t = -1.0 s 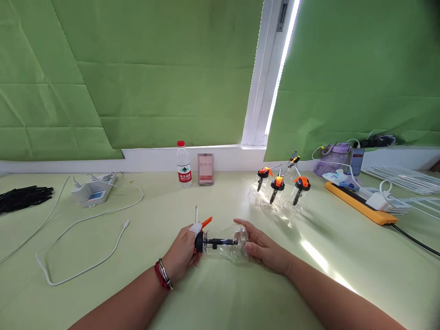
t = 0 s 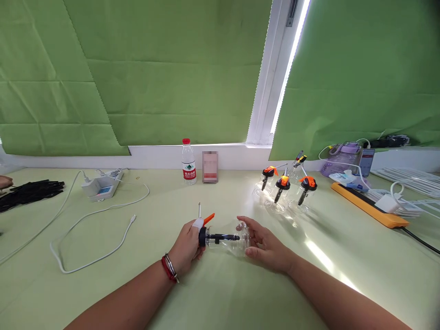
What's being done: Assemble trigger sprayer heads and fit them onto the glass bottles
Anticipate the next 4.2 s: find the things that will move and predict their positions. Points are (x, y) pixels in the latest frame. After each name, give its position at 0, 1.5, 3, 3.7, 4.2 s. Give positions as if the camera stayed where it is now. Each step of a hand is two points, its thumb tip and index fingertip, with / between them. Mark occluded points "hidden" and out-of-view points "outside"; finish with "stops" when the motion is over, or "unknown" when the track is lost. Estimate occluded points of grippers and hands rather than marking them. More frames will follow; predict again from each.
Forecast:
clear glass bottle: (230, 239) (232, 240) (241, 220) (242, 206) (200, 246)
black sprayer head with metal spout: (202, 237) (204, 238) (244, 202) (246, 189) (197, 219)
orange trigger lever: (208, 218) (210, 219) (247, 197) (250, 184) (207, 209)
black plastic pump tube: (227, 237) (228, 240) (241, 216) (243, 201) hidden
small brass nozzle tip: (199, 204) (200, 202) hidden hidden (232, 198)
left hand: (204, 219)/(206, 234) (206, 223)/(204, 236) (219, 246)/(224, 228) (217, 243)/(221, 225) (207, 225)/(197, 199)
right hand: (246, 251)/(238, 219) (249, 245)/(237, 222) (241, 234)/(241, 216) (240, 216)/(245, 198) (200, 258)/(202, 231)

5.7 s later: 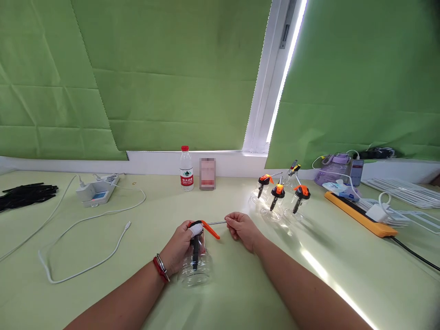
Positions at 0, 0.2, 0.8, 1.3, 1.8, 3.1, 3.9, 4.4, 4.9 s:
clear glass bottle: (195, 265) (195, 264) (195, 264) (196, 261) (192, 260) (221, 261) (223, 259) (223, 252) (306, 238)
black sprayer head with metal spout: (196, 227) (196, 227) (196, 227) (193, 225) (190, 223) (195, 241) (195, 242) (194, 243) (190, 234)
orange trigger lever: (210, 230) (211, 229) (211, 230) (208, 227) (204, 224) (206, 223) (207, 223) (203, 222) (195, 213)
black plastic pump tube: (195, 256) (196, 255) (195, 255) (195, 251) (192, 255) (214, 254) (218, 254) (214, 246) (213, 230)
left hand: (203, 225)/(201, 229) (203, 225)/(201, 228) (203, 226)/(201, 228) (201, 223)/(198, 226) (195, 218)/(196, 226) (200, 223)/(197, 238) (201, 224)/(199, 239) (199, 224)/(197, 238) (193, 222)/(192, 229)
right hand: (225, 216)/(227, 221) (225, 215)/(228, 224) (226, 217)/(228, 223) (229, 220)/(228, 221) (226, 223)/(222, 217) (227, 262)/(223, 241) (225, 281)/(222, 231) (241, 260)/(219, 249) (297, 237)/(314, 228)

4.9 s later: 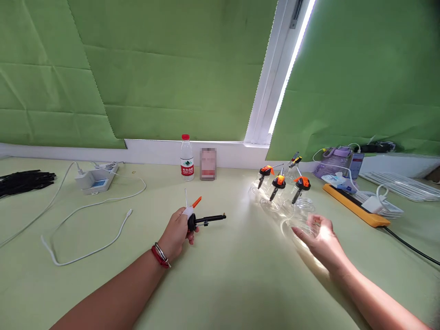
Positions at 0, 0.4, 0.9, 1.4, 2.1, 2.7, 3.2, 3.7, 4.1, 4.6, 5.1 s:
clear glass bottle: (304, 226) (310, 215) stops
black sprayer head with metal spout: (192, 222) (192, 222) (200, 225) (206, 223) stops
orange trigger lever: (197, 202) (196, 201) (207, 206) (210, 245) (217, 246) stops
black plastic pump tube: (214, 218) (214, 218) (219, 227) (224, 226) (221, 224) stops
thin metal piston rod: hidden hidden (212, 231) (216, 221) hidden hidden hidden hidden hidden hidden hidden
left hand: (195, 210)/(193, 218) (194, 209)/(192, 218) (194, 211)/(200, 214) (215, 225)/(211, 228) (217, 228)/(208, 235) stops
right hand: (295, 226)/(312, 218) (298, 224)/(341, 206) (231, 230)/(218, 221) (229, 227)/(225, 232) (226, 226)/(221, 224) stops

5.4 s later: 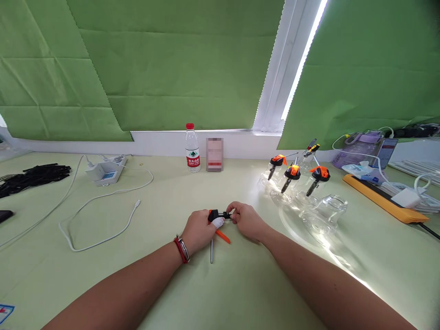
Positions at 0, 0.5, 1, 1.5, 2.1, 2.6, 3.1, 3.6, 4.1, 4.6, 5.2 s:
orange trigger lever: (223, 237) (224, 236) (223, 236) (223, 237) (223, 236) (223, 237) (224, 236) (224, 236) (223, 236) (216, 231) (216, 231)
black plastic pump tube: (228, 215) (228, 215) (227, 215) (227, 215) (227, 214) (227, 215) (227, 215) (227, 215) (230, 214) (246, 205) (254, 202)
left hand: (222, 219)/(214, 226) (222, 219)/(215, 226) (222, 219)/(215, 226) (222, 219)/(214, 226) (221, 219)/(215, 226) (221, 219)/(215, 225) (221, 219)/(215, 226) (221, 219)/(215, 226) (221, 219)/(214, 225) (216, 212)/(210, 217) (217, 213)/(209, 218)
right hand: (234, 217)/(228, 214) (234, 217)/(228, 215) (235, 218)/(228, 213) (235, 217)/(228, 213) (235, 217)/(228, 214) (235, 217)/(228, 215) (235, 218)/(228, 215) (236, 218)/(230, 215) (237, 217)/(232, 216) (248, 206)/(248, 209) (254, 194)/(259, 204)

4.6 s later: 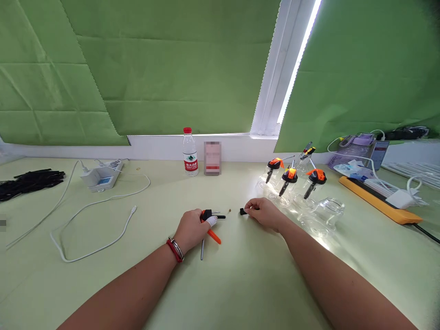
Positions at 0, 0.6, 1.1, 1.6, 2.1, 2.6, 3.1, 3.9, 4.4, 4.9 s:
black sprayer head with metal spout: (207, 215) (207, 215) (207, 215) (207, 215) (208, 216) (202, 213) (203, 215) (212, 227) (225, 254) (217, 242)
orange trigger lever: (214, 237) (214, 237) (214, 237) (215, 236) (214, 237) (209, 235) (207, 237) (205, 252) (203, 279) (199, 267)
black plastic pump tube: (245, 211) (252, 207) (254, 203) (241, 209) (247, 210) stops
thin metal piston rod: (216, 212) (217, 212) (217, 213) (217, 213) (217, 213) (213, 210) (215, 212) (209, 215) (226, 236) (217, 216)
left hand: (215, 217)/(208, 222) (216, 218)/(207, 223) (216, 218)/(208, 223) (216, 218)/(208, 224) (217, 220)/(209, 223) (210, 219)/(207, 219) (208, 222)/(207, 220) (213, 235)/(214, 236) (222, 272)/(216, 268) (215, 254)/(213, 251)
right hand: (247, 211)/(247, 214) (252, 198)/(258, 208) (255, 197)/(256, 204) (239, 213)/(241, 206) (247, 213)/(244, 209) (229, 221)/(224, 218) (229, 214)/(220, 206) (225, 226)/(226, 236) (220, 227)/(225, 231) (225, 225)/(223, 231)

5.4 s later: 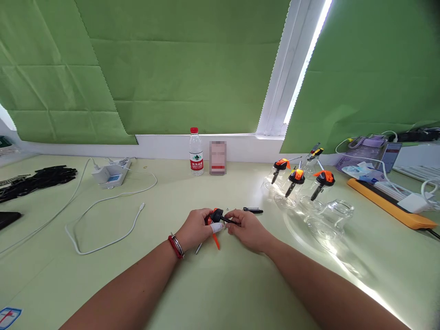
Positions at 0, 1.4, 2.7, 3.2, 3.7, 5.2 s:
black sprayer head with metal spout: (217, 215) (214, 212) (180, 204) stops
orange trigger lever: (216, 240) hidden (210, 211) stops
glass spray bottle with orange and black head: (292, 186) (292, 186) (243, 276) (213, 266) (209, 255) (206, 249)
left hand: (222, 225)/(221, 221) (219, 218)/(217, 201) (257, 295)/(249, 214) (220, 241)/(228, 220) (221, 224)/(222, 216) (218, 219)/(219, 215)
right hand: (226, 224)/(223, 221) (228, 218)/(222, 218) (231, 262)/(233, 236) (248, 208)/(252, 225) (243, 209)/(246, 221) (245, 208)/(241, 212)

